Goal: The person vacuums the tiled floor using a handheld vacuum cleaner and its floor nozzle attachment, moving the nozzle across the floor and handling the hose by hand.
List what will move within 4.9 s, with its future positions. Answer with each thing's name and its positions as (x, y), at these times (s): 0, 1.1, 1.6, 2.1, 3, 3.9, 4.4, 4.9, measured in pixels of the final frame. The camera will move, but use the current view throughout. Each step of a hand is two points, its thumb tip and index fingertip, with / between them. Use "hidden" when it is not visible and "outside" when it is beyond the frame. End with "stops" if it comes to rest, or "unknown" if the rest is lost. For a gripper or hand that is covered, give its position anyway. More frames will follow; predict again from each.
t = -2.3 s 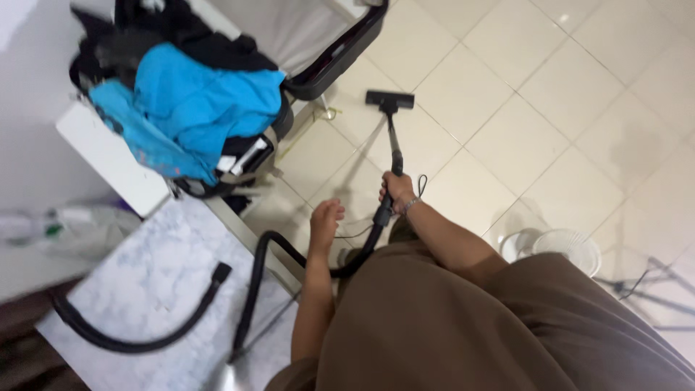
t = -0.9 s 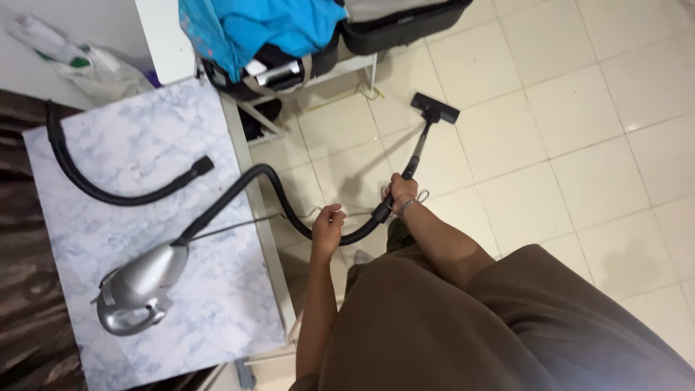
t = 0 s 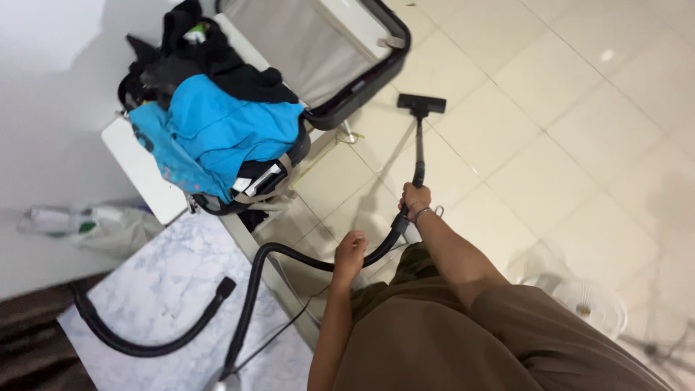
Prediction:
black vacuum wand with floor nozzle and hose: (419, 171) (469, 186) (532, 223) (571, 170) (515, 174) (497, 195) (540, 234) (553, 194)
left hand: (364, 237)/(362, 229) (449, 222)/(446, 222) (495, 253)/(490, 251) (537, 193)/(531, 191) (490, 212)/(482, 205) (478, 235)/(473, 231) (500, 272)/(495, 264) (523, 225)/(515, 219)
right hand: (406, 186)/(405, 190) (585, 264)/(579, 262) (610, 255)/(605, 253) (669, 237)/(666, 235) (600, 226)/(597, 222) (592, 257)/(586, 251) (568, 266)/(563, 260) (605, 285)/(602, 282)

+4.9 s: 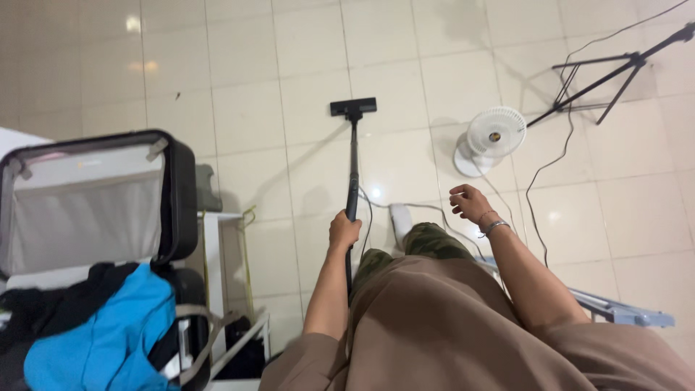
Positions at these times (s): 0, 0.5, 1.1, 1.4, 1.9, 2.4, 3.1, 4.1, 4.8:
black vacuum wand with floor nozzle and hose: (354, 179) (343, 173) (331, 258) (323, 267) (298, 249) (315, 251) (357, 161) (429, 148) (414, 125)
left hand: (358, 221)/(353, 218) (355, 211)/(348, 210) (352, 298)/(347, 299) (346, 304)/(339, 302) (325, 276)/(322, 276) (335, 294)/(332, 294) (364, 202)/(360, 201) (417, 193)/(416, 189) (415, 163)/(410, 163)
right hand: (453, 198)/(452, 195) (433, 130)/(433, 125) (374, 165)/(373, 156) (345, 178)/(342, 166) (329, 120)/(323, 104) (355, 156)/(350, 138) (450, 110)/(454, 98) (520, 138)/(523, 128) (507, 59)/(509, 46)

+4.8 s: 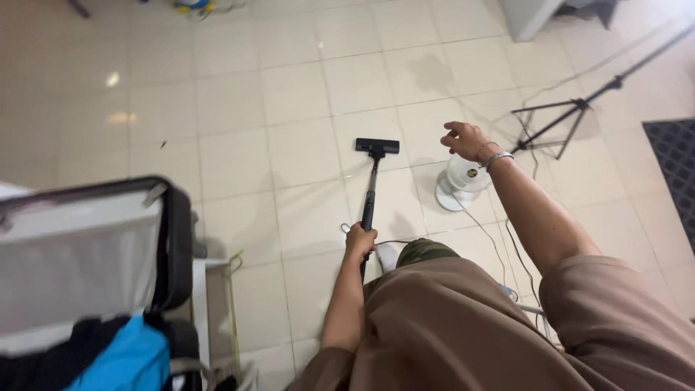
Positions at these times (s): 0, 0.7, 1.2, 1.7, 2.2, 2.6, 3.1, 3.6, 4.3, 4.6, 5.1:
black vacuum wand with floor nozzle and hose: (370, 195) (272, 275) (233, 259) (267, 290) (245, 286) (238, 267) (338, 259) (369, 221) (349, 238) (339, 249) (339, 219)
left hand: (373, 232)/(370, 231) (295, 313)/(294, 313) (259, 285)/(260, 285) (300, 319)/(299, 318) (273, 313)/(273, 314) (262, 293)/(262, 296) (357, 299)/(357, 300) (337, 261)/(331, 251) (319, 290)/(316, 280) (324, 288)/(323, 280) (343, 266)/(328, 260)
right hand: (445, 141)/(447, 127) (301, 234)/(299, 215) (261, 188)/(258, 169) (267, 205)/(262, 189) (288, 243)/(283, 227) (335, 225)/(336, 206) (373, 279)/(378, 271) (364, 235)/(366, 241) (347, 258)/(350, 263) (331, 269)/(336, 272) (329, 227)/(332, 236)

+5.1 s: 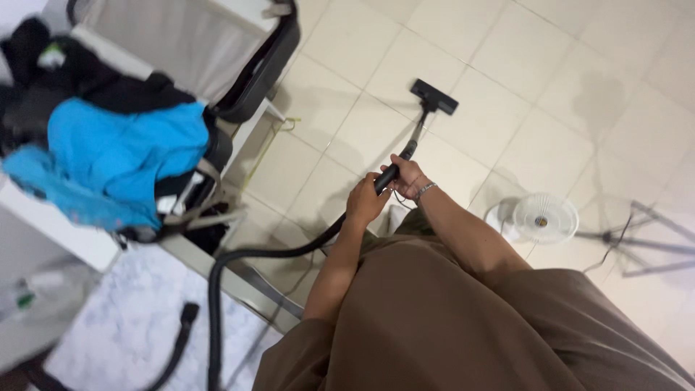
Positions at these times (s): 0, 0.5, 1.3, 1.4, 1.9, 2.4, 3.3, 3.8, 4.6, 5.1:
black vacuum wand with floor nozzle and hose: (408, 151) (370, 187) (321, 217) (311, 223) (282, 237) (304, 257) (413, 349) (429, 376) (440, 359) (443, 372)
left hand: (388, 191)/(377, 178) (358, 216)/(350, 203) (308, 244)/(283, 250) (300, 247)/(281, 259) (265, 241)/(261, 240) (297, 256)/(295, 252) (430, 329)/(425, 333) (453, 347)/(449, 347) (442, 357)/(440, 353) (442, 374)/(437, 367)
right hand: (392, 154)/(386, 164) (374, 184)/(379, 173) (333, 223)/(326, 213) (320, 232)/(311, 219) (281, 241)/(256, 239) (293, 272)/(291, 280) (392, 370)/(392, 372) (401, 383)/outside (417, 370)/(417, 377) (416, 382)/(414, 386)

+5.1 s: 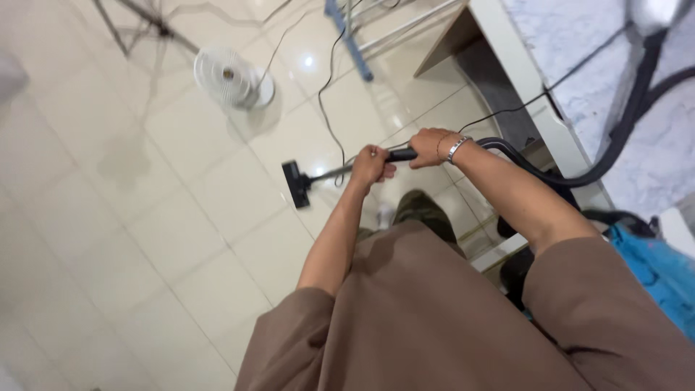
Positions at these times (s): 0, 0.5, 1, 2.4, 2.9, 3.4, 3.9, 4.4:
black vacuum wand with floor nozzle and hose: (382, 157) (335, 174) (331, 150) (297, 137) (277, 125) (273, 134) (308, 132) (284, 132)
left hand: (385, 156)/(384, 160) (342, 171)/(343, 176) (291, 204)/(290, 205) (271, 182)/(273, 181) (237, 178)/(237, 176) (211, 188)/(216, 187) (268, 177)/(273, 175) (240, 189)/(246, 187)
right hand: (413, 174)/(418, 163) (376, 179)/(384, 176) (367, 159)/(377, 157) (331, 142)/(339, 140) (308, 128)/(320, 125) (304, 136)/(315, 133) (342, 138)/(351, 136) (317, 134)/(326, 131)

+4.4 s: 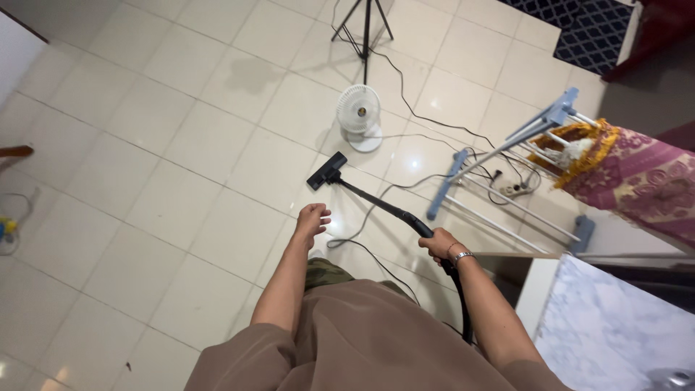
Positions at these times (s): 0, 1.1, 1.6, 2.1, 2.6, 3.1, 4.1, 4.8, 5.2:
black vacuum wand with floor nozzle and hose: (401, 214) (364, 282) (323, 287) (339, 290) (431, 318) (439, 323) (444, 325) (388, 332) (359, 302)
left hand: (323, 206)/(326, 208) (297, 289)/(300, 289) (259, 306)/(264, 304) (287, 309)/(289, 302) (359, 315)/(362, 308) (339, 304)/(342, 301) (359, 331)/(361, 327) (344, 338)/(346, 333) (279, 322)/(284, 318)
right hand: (421, 243)/(429, 249) (386, 310)/(396, 312) (345, 308)/(355, 311) (365, 319)/(374, 324) (443, 358)/(448, 368) (442, 363)/(445, 372) (443, 363)/(448, 372) (414, 378)/(422, 378) (378, 330)/(386, 331)

